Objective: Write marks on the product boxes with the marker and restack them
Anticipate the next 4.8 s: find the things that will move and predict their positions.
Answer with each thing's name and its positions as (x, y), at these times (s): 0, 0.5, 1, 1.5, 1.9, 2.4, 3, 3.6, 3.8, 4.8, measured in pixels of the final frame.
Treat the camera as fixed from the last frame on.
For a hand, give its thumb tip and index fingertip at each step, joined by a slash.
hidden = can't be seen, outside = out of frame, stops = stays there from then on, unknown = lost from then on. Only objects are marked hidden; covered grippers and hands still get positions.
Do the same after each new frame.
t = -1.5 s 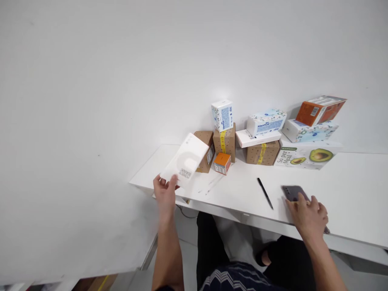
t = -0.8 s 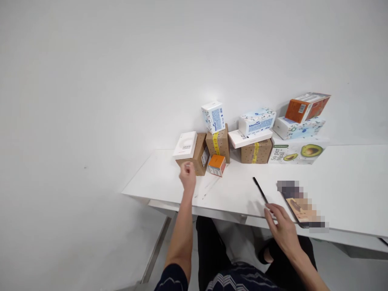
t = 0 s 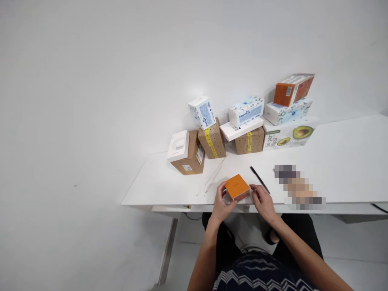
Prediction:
small orange box: (237, 188) (234, 185) (235, 181) stops
left hand: (236, 200)/(225, 183) (233, 195)/(222, 180) (227, 187)/(226, 179) (222, 187)/(226, 182) (219, 187)/(224, 182) (222, 187)/(227, 184) (223, 188)/(225, 181) (225, 189)/(227, 181) (226, 190)/(226, 181) (241, 193)/(223, 173)
right hand: (254, 191)/(249, 187) (252, 197)/(246, 188) (251, 196)/(246, 185) (250, 196)/(246, 183) (249, 196)/(245, 183) (244, 195)/(240, 184) (249, 189)/(245, 184) (250, 192)/(249, 178) (251, 193)/(250, 178) (257, 181)/(259, 183)

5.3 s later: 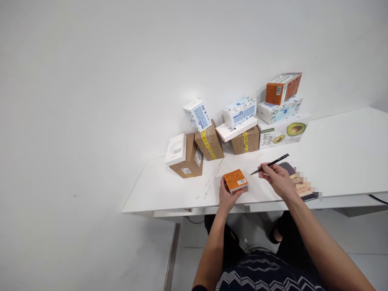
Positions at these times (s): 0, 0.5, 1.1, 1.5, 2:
black marker pen: (270, 164) (245, 169) (239, 171) (239, 171) (259, 164)
right hand: (262, 165)/(261, 166) (234, 171)/(234, 174) (231, 174)/(232, 177) (231, 174)/(231, 177) (249, 164)/(247, 169)

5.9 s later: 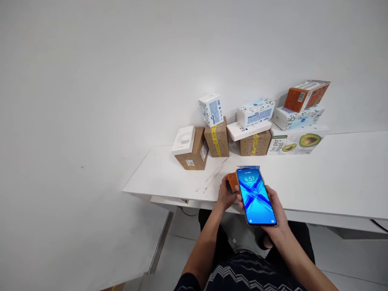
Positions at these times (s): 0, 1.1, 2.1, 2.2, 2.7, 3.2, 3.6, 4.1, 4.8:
black marker pen: hidden (255, 182) (255, 182) (255, 182) (255, 182) (255, 182) (257, 181) (264, 178) (264, 178)
smartphone in illustrated case: (256, 196) (295, 191) stops
small white and blue tissue pack: (211, 110) (211, 110) (210, 109) (210, 109) (214, 147) (239, 188) (238, 188) (243, 186) (237, 182)
right hand: (263, 186)/(246, 183) (269, 189)/(271, 184) (270, 187)/(268, 189) (270, 187)/(268, 189) (272, 189)/(270, 191) (258, 186)/(259, 181) (257, 184)/(258, 184) (261, 179)/(257, 181) (251, 190)/(250, 182)

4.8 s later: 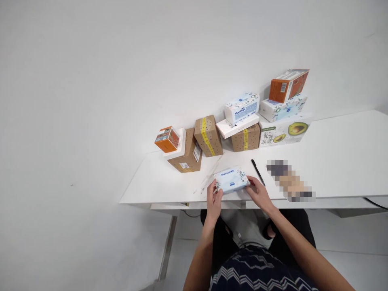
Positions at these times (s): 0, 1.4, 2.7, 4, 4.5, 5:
black marker pen: (258, 172) (258, 172) (258, 172) (260, 164) (252, 169) (250, 169)
left hand: (220, 189)/(216, 181) (224, 190)/(220, 183) (231, 195)/(231, 184) (243, 193)/(237, 181) stops
right hand: (246, 186)/(245, 178) (234, 197)/(236, 188) (246, 187)/(248, 197) (251, 167)/(249, 164) (243, 169)/(243, 173) (240, 169)/(240, 172)

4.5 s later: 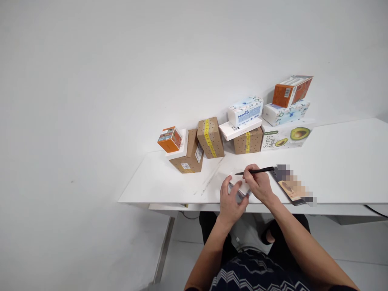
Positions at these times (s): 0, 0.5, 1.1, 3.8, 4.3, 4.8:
black marker pen: (255, 171) (252, 172) (252, 171) (254, 180) stops
smartphone in illustrated case: (292, 185) (292, 185) (292, 185) (242, 203) (243, 202) (272, 190)
right hand: (245, 171)/(245, 175) (242, 171)/(242, 174) (242, 172)/(242, 174) (246, 191)/(230, 191) (246, 189)/(229, 189) (278, 179)/(259, 176)

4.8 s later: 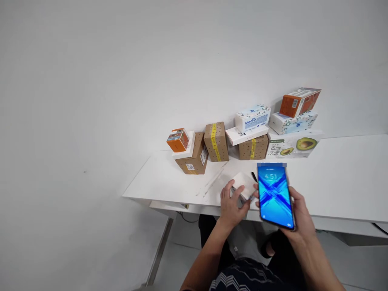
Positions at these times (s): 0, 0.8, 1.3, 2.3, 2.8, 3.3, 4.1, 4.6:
black marker pen: (256, 180) (256, 180) (256, 180) (256, 183) (256, 184) (261, 188) (277, 196) (298, 210)
smartphone in illustrated case: (275, 196) (297, 193) stops
small white and blue tissue pack: (242, 188) (243, 190) (243, 187) (235, 172) (238, 165) stops
dotted cardboard box with yellow tape: (216, 141) (216, 141) (215, 141) (187, 193) (199, 196) (215, 201) (237, 194) (251, 198)
left hand: (247, 200)/(243, 188) (227, 162)/(222, 153) (224, 140)/(216, 134) (173, 213)/(158, 202) (184, 221)/(166, 202) (205, 231)/(194, 200) (205, 196)/(207, 189) (228, 219)/(220, 204)
right hand: (282, 186)/(263, 182) (271, 188)/(273, 175) (243, 195)/(245, 181) (242, 184)/(238, 170) (254, 185)/(256, 176) (265, 194)/(261, 190) (266, 196)/(262, 193) (283, 214)/(279, 200)

